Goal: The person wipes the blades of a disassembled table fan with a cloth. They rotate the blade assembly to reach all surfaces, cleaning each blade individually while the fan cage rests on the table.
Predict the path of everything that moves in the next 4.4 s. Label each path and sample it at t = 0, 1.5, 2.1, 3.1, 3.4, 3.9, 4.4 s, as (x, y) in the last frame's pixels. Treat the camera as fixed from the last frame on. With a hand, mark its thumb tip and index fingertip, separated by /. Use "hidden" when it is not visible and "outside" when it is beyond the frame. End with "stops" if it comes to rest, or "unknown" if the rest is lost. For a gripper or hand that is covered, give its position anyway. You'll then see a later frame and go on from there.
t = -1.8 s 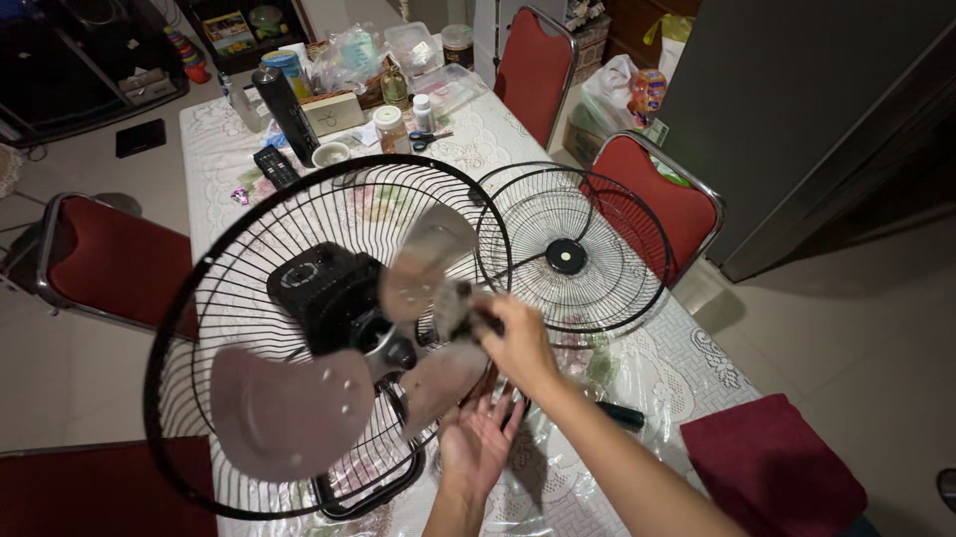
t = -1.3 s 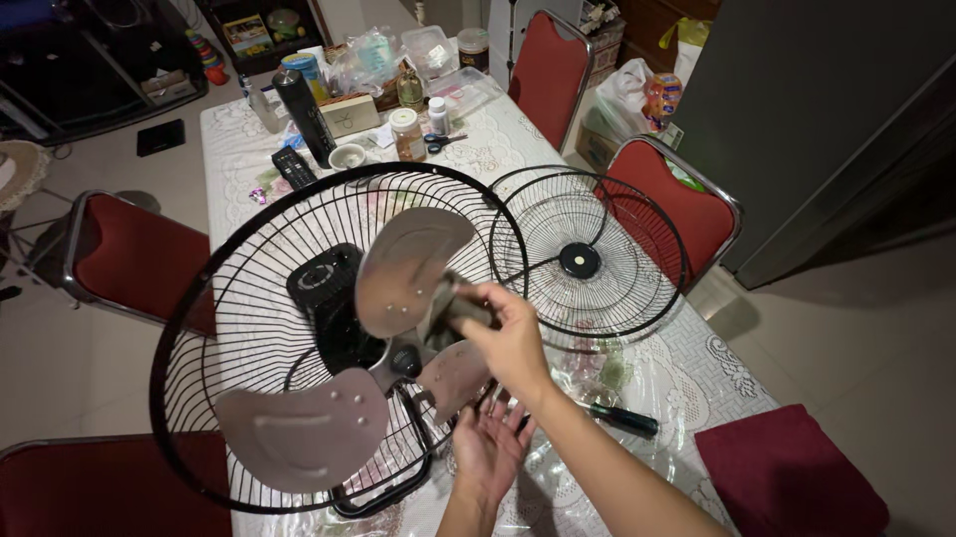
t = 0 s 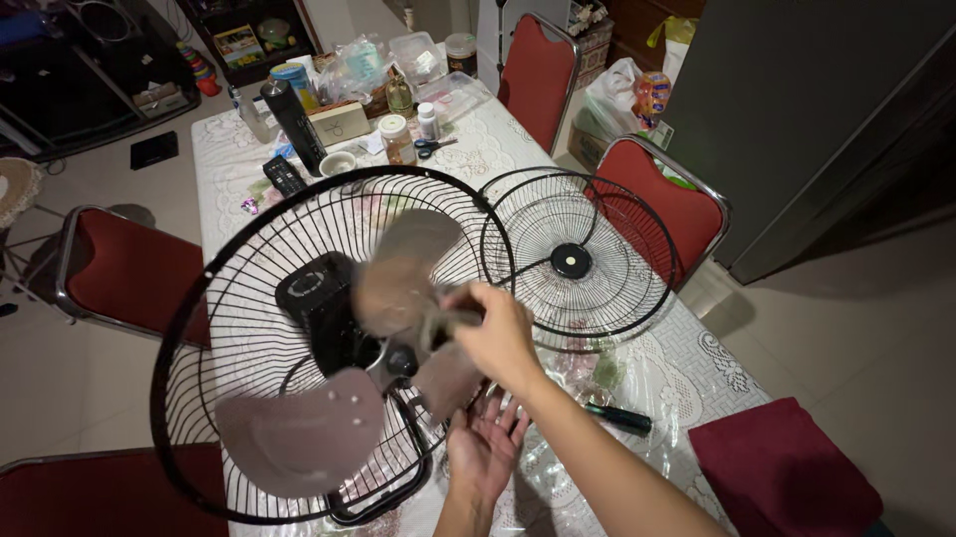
grey cleaning cloth: (442, 321) (477, 365) (450, 404) (463, 340) (407, 449) (426, 436) (437, 396)
left hand: (458, 403)/(487, 382) (455, 407)/(484, 385) (414, 419)/(444, 394) (364, 470)/(402, 437) (367, 463)/(411, 434) (361, 471)/(390, 438) (350, 476)/(388, 443)
right hand: (454, 328)/(451, 312) (486, 383)/(481, 367) (482, 416)/(476, 401) (476, 362)/(478, 342) (434, 459)/(422, 441) (429, 453)/(417, 420) (436, 425)/(438, 366)

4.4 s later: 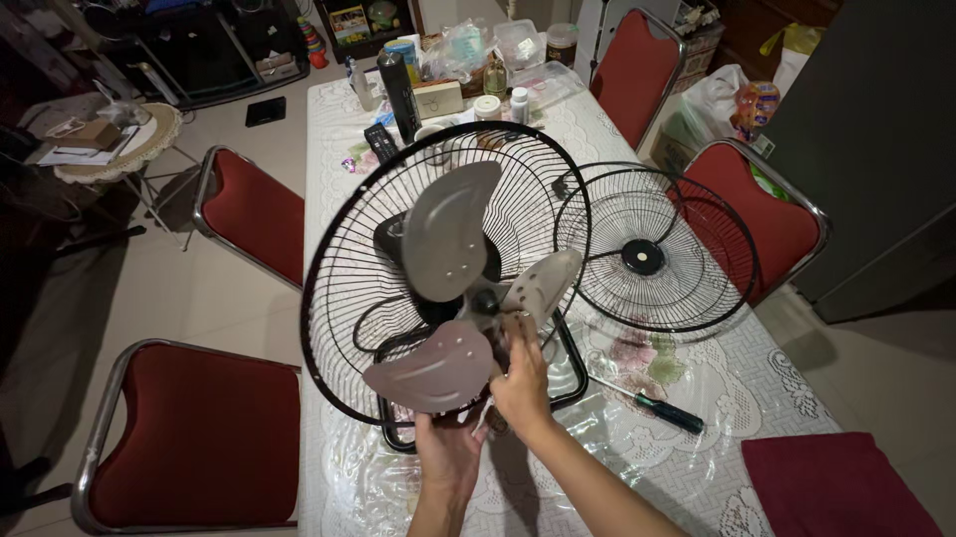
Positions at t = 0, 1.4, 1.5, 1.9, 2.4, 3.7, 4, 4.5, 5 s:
grey cleaning cloth: (505, 340) (482, 378) (459, 410) (486, 347) (441, 390) (323, 324) (392, 408) (343, 387) (327, 344)
left hand: (422, 391)/(455, 374) (398, 396)/(413, 377) (395, 396)/(415, 376) (366, 387)/(381, 367) (331, 391)/(358, 353) (300, 381)/(343, 343) stops
right hand: (500, 365)/(510, 313) (468, 398)/(465, 360) (460, 423)/(450, 391) (464, 371)/(487, 332) (432, 397)/(435, 364) (352, 362)/(353, 324) (411, 426)/(407, 386) (376, 409)/(368, 363) (357, 373)/(348, 330)

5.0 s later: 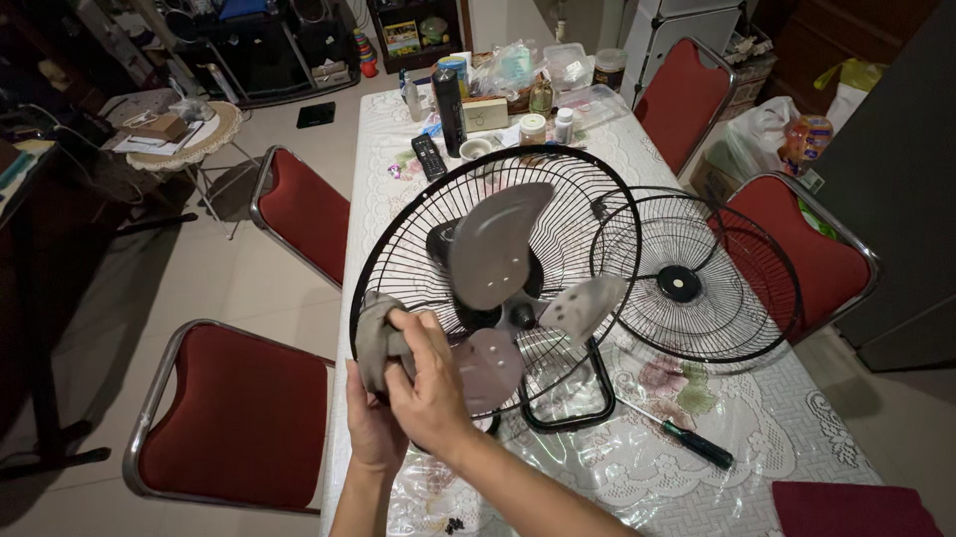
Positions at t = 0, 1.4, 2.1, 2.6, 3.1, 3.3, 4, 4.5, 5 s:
grey cleaning cloth: (378, 339) (397, 386) (439, 405) (503, 357) (514, 378) (506, 359) (508, 380) (516, 355) (520, 362)
left hand: (346, 367)/(392, 343) (344, 370)/(391, 338) (354, 399)/(416, 365) (358, 408)/(415, 365) (354, 401)/(419, 367) (356, 403)/(417, 367) (361, 402)/(421, 363) stops
right hand: (403, 369)/(398, 328) (411, 412)/(415, 379) (459, 424)/(442, 399) (496, 380)/(494, 349) (511, 384)/(512, 358) (500, 391)/(497, 351) (497, 411)/(484, 387) (498, 378)/(512, 345) (507, 405)/(505, 376)

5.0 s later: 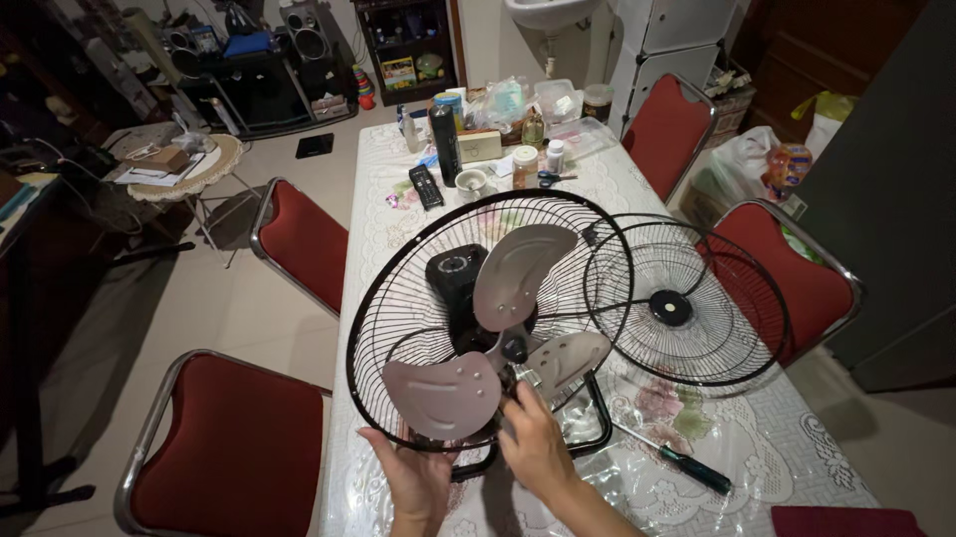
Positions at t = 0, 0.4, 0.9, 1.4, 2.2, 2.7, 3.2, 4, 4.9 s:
grey cleaning cloth: (517, 391) (526, 405) (577, 326) (549, 346) (550, 351) (569, 317) (604, 308) (547, 254) (463, 279)
left hand: (363, 432)/(424, 398) (356, 420)/(377, 396) (495, 368)/(486, 335) (531, 354)/(515, 321) (526, 363)/(507, 327) (529, 360)/(512, 328) (528, 358)/(508, 330) (530, 355)/(509, 323) (448, 374)/(394, 330)
right hand: (505, 434)/(503, 404) (519, 415)/(522, 382) (596, 345)/(614, 321) (552, 336)/(547, 319) (544, 321)/(546, 305) (571, 309)/(571, 288) (622, 307)/(620, 289) (547, 257)/(565, 238) (475, 305)/(475, 277)

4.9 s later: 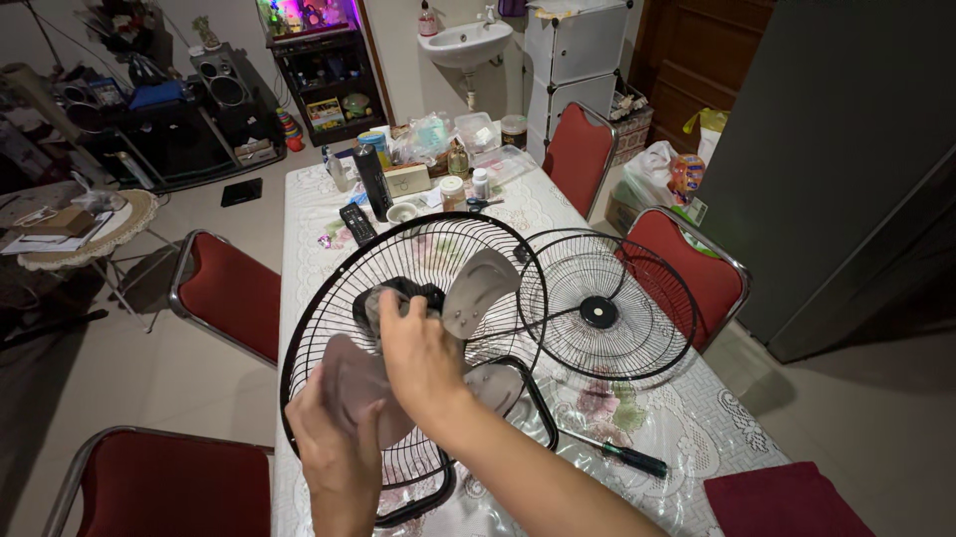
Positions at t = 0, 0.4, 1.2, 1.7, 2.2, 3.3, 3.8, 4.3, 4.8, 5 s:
grey cleaning cloth: (385, 309) (376, 305) (362, 317) (384, 353) (366, 407) (435, 420) (418, 422) (402, 367) (384, 310) (396, 373)
left hand: (377, 403)/(316, 367) (377, 407)/(314, 367) (370, 409)/(310, 368) (345, 411)/(317, 375) (291, 416)/(330, 385) (322, 397)/(343, 363) (318, 388)/(340, 360) (324, 355)/(375, 323) (332, 341)/(380, 310) (329, 338)/(386, 318)
right hand: (400, 332)/(397, 306) (396, 324)/(387, 305) (372, 339)/(370, 315) (404, 362)/(408, 324) (381, 449)/(362, 431) (440, 442)/(440, 412) (433, 448)/(429, 420) (415, 410)/(403, 381) (396, 344)/(384, 312) (411, 413)/(391, 388)

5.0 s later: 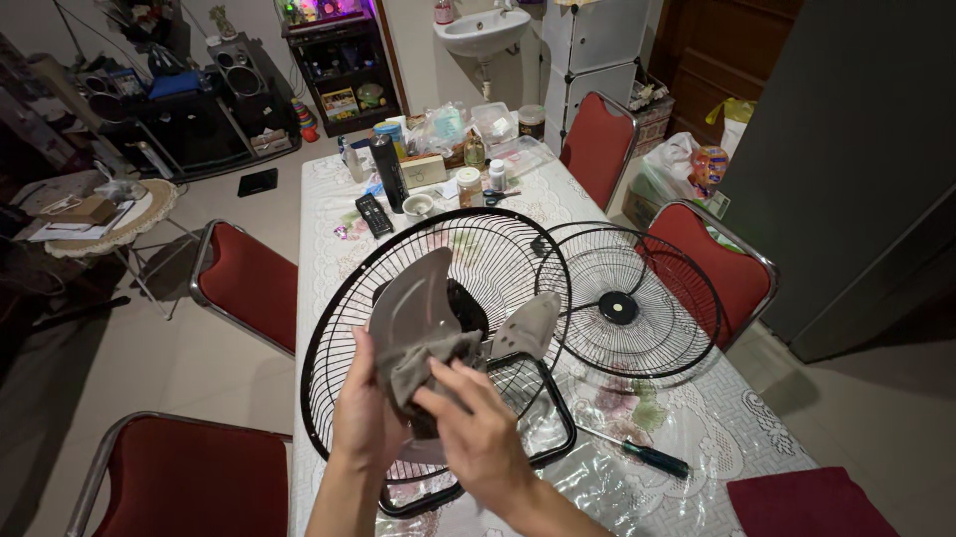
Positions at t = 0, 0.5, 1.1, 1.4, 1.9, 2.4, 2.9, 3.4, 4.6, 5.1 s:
grey cleaning cloth: (423, 370) (420, 347) (433, 326) (470, 338) (437, 380) (435, 327) (462, 271) (512, 260) (508, 349) (419, 346)
left hand: (356, 332)/(413, 313) (354, 325)/(420, 316) (367, 327)/(432, 305) (362, 314)/(416, 286) (371, 302)/(437, 289) (392, 308)/(441, 290) (417, 292)/(449, 265) (420, 299)/(454, 270) (370, 360)/(403, 348) (376, 305)/(420, 290)
right hand: (438, 412)/(419, 386) (424, 393)/(407, 359) (441, 364)/(419, 328) (490, 361)/(484, 321) (460, 413)/(441, 378) (451, 375)/(435, 332) (466, 311)/(466, 264) (523, 292)/(522, 250) (524, 373)/(518, 332) (437, 382)/(416, 347)

